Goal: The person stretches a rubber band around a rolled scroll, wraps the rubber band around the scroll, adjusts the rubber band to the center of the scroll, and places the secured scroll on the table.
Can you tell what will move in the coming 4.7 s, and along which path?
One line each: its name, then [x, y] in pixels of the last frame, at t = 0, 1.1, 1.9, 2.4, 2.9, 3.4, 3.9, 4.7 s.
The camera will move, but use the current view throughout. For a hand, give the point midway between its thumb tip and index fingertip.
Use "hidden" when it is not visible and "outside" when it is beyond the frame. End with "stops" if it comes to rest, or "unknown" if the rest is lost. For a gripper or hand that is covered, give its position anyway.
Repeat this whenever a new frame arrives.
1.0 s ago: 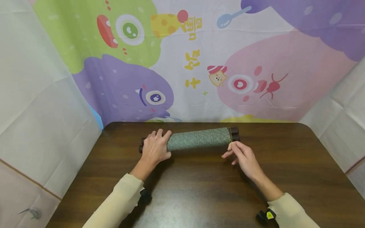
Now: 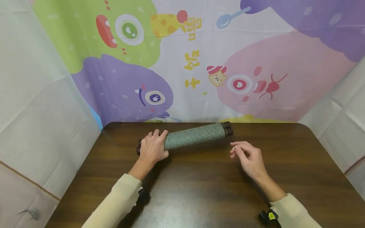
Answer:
green patterned rolled scroll: [186, 137] [190, 141] [191, 143] [188, 140] [188, 139] [189, 141] stops
thin yellow rubber band: [225, 129] [230, 138] [233, 140] [230, 138] stops
right hand: [228, 147] [228, 138] [232, 143] [230, 144] [225, 147] [223, 146] [220, 146] [219, 146]

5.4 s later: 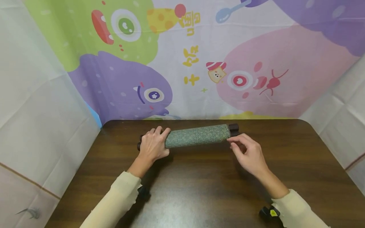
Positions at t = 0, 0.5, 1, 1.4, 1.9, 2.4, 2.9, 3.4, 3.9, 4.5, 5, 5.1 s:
green patterned rolled scroll: [189, 137] [192, 140] [194, 144] [195, 148] [195, 148] [195, 149] [194, 148] [195, 150] [197, 152] stops
thin yellow rubber band: [228, 133] [233, 139] [237, 146] [238, 152] [239, 151] [238, 153] [237, 148] [238, 150] [236, 151] [238, 153] [235, 153] [236, 155]
left hand: [166, 136] [168, 138] [171, 139] [173, 141] [174, 142] [172, 142] [171, 142] [171, 143] stops
right hand: [226, 141] [235, 132] [232, 140] [233, 145] [234, 145] [233, 144] [236, 139] [235, 141] [232, 143] [232, 144] [229, 144] [229, 144]

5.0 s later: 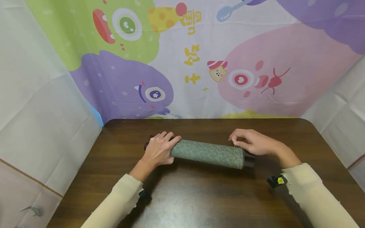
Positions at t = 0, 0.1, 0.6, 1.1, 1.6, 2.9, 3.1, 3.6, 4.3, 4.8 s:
green patterned rolled scroll: [199, 151] [200, 151] [201, 153] [196, 146] [193, 144] [194, 146] [194, 146] [194, 144] [192, 143] [192, 141]
thin yellow rubber band: [236, 152] [237, 154] [240, 157] [238, 146] [235, 142] [236, 146] [236, 146] [236, 142] [233, 140] [235, 135]

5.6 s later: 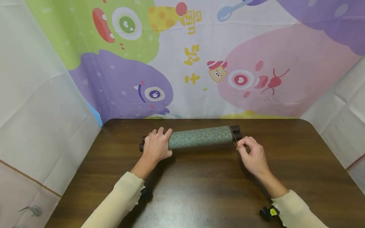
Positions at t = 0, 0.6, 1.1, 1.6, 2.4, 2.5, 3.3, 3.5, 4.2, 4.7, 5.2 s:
green patterned rolled scroll: [191, 138] [190, 139] [190, 137] [191, 137] [194, 139] [195, 140] [196, 140] [196, 139] [195, 141] [196, 143] [197, 145]
thin yellow rubber band: [234, 137] [234, 136] [233, 134] [234, 137] [233, 136] [233, 136] [233, 136] [233, 136] [234, 140] [236, 143] [237, 147]
right hand: [234, 145] [231, 145] [232, 145] [233, 148] [226, 146] [224, 147] [223, 145] [225, 143] [232, 133] [233, 137] [235, 141]

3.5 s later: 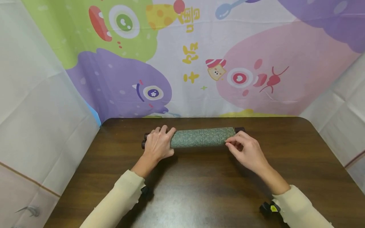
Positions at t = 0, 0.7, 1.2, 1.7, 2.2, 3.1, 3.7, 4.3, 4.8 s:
green patterned rolled scroll: [194, 138] [194, 140] [195, 142] [196, 144] [193, 144] [193, 148] [195, 149] [193, 143] [199, 143]
thin yellow rubber band: [232, 134] [233, 138] [235, 141] [236, 145] [234, 147] [236, 147] [232, 147] [229, 143] [233, 143]
right hand: [224, 142] [231, 132] [232, 136] [234, 139] [233, 140] [235, 137] [229, 137] [224, 139] [228, 143]

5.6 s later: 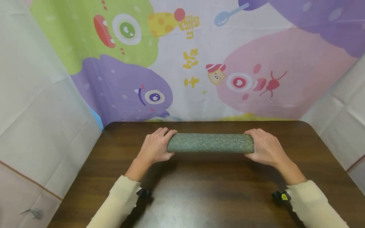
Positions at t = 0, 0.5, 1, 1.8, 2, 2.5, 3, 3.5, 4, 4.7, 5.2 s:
thin yellow rubber band: [247, 143] [249, 142] [248, 143] [244, 143] [244, 143] [242, 142] [241, 145] [238, 145] [236, 145] [234, 148] hidden
left hand: [174, 140] [174, 140] [173, 141] [175, 142] [177, 143] [174, 142] [175, 144] [178, 144] [175, 144] [176, 145] [180, 145]
right hand: [240, 143] [240, 141] [240, 143] [231, 142] [224, 144] [234, 143] [235, 145] [227, 146] [232, 145] [230, 146] [221, 147]

